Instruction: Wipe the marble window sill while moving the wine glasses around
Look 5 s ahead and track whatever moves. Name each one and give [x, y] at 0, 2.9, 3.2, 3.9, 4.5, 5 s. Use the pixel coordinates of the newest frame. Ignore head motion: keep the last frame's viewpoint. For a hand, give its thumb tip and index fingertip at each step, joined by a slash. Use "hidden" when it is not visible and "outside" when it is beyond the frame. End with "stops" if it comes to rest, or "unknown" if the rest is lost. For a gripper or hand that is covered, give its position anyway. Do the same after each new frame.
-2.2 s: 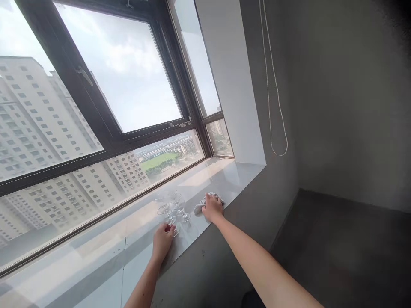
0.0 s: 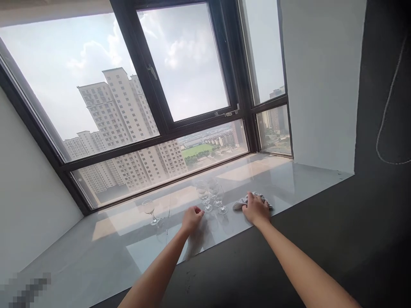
clear wine glass: [207, 203] [134, 247] [133, 245] [145, 223] [148, 219] [148, 219]
left hand: [202, 211]/[200, 213] [139, 260]/[142, 258] [139, 257]/[141, 256] [153, 229]/[152, 234] [209, 213]/[205, 215] [217, 205]/[213, 213]

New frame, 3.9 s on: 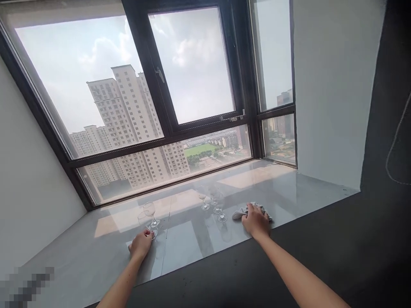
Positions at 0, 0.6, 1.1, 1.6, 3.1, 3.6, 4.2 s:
clear wine glass: [219, 210] [219, 210] [213, 211] [138, 249] [141, 239] stops
clear wine glass: [215, 203] [215, 203] [215, 203] [215, 203] [212, 207] [171, 210] [164, 210]
left hand: [154, 232]/[153, 236] [209, 221]/[205, 222] [217, 213]/[213, 221] [149, 249]/[148, 257] [214, 212]/[213, 215] [174, 215]/[174, 218] [168, 215]/[168, 217]

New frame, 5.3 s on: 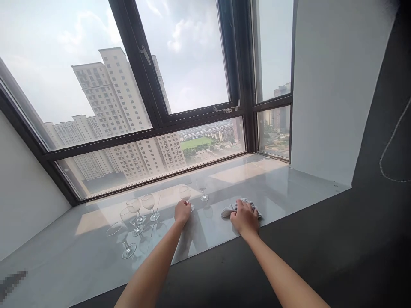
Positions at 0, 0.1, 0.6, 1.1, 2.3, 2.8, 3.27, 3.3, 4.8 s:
clear wine glass: [186, 198] [178, 203] [146, 219] stops
clear wine glass: [203, 189] [203, 189] [203, 189] [203, 189] [161, 226] [145, 241] [141, 243] [141, 242] [175, 221]
left hand: [189, 204]/[189, 207] [182, 209]/[182, 213] [153, 222]/[152, 227] unknown

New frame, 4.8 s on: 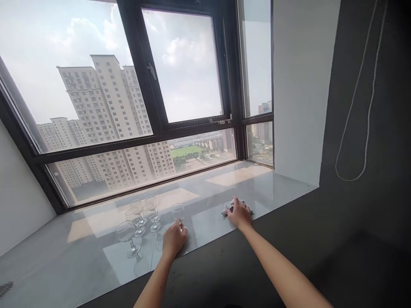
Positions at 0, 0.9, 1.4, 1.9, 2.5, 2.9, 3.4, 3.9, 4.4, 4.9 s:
grey patterned cloth: [235, 208] [230, 209] [193, 202] [179, 200] [173, 205] [168, 208] [170, 209] [172, 209] [173, 210] [178, 193]
clear wine glass: [179, 216] [177, 214] [180, 214] [178, 215] [177, 216] [176, 219] [177, 221] [177, 221] [177, 219] [166, 216]
right hand: [229, 208]/[232, 197] [228, 207]/[225, 199] [192, 213]/[182, 197] [185, 201]/[181, 186] [176, 202]/[171, 191] [162, 213]/[166, 191] [161, 207]/[171, 191] [170, 212]/[170, 199] [173, 204]/[170, 197] [178, 188]/[180, 181]

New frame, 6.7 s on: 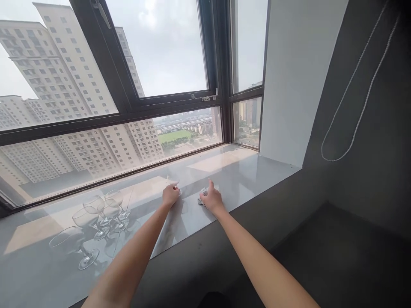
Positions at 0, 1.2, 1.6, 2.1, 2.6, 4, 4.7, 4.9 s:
grey patterned cloth: [205, 196] [204, 198] [204, 198] [204, 197] [204, 198] [204, 196] [121, 206] [126, 209]
clear wine glass: [74, 246] [74, 246] [69, 251] [92, 237] [136, 229] [131, 225] stops
left hand: [178, 189]/[178, 192] [75, 272]/[63, 290] [89, 242]/[80, 248] [104, 235]/[102, 245] [139, 231]/[137, 235] [135, 228]/[136, 229] [136, 227]/[133, 232] [136, 227]/[133, 232]
right hand: [202, 193]/[209, 180] [202, 193]/[208, 182] [202, 193]/[208, 182] [202, 193]/[208, 183] [202, 193]/[208, 183] [202, 193]/[206, 185] [119, 205]/[120, 190] [123, 209]/[124, 191]

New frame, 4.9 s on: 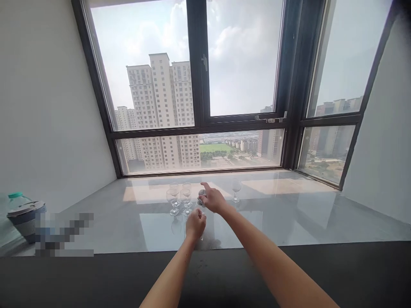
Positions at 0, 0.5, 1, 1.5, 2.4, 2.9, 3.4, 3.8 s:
grey patterned cloth: [202, 198] [203, 206] [206, 185] [207, 184] [201, 199] [200, 204] [200, 207] [203, 194]
right hand: [201, 197]/[201, 184] [201, 203]/[196, 188] [205, 188]/[205, 175] [212, 181]/[209, 176] [201, 202]/[197, 183] [201, 202]/[197, 185] [200, 200]/[198, 189] [210, 186]/[211, 175]

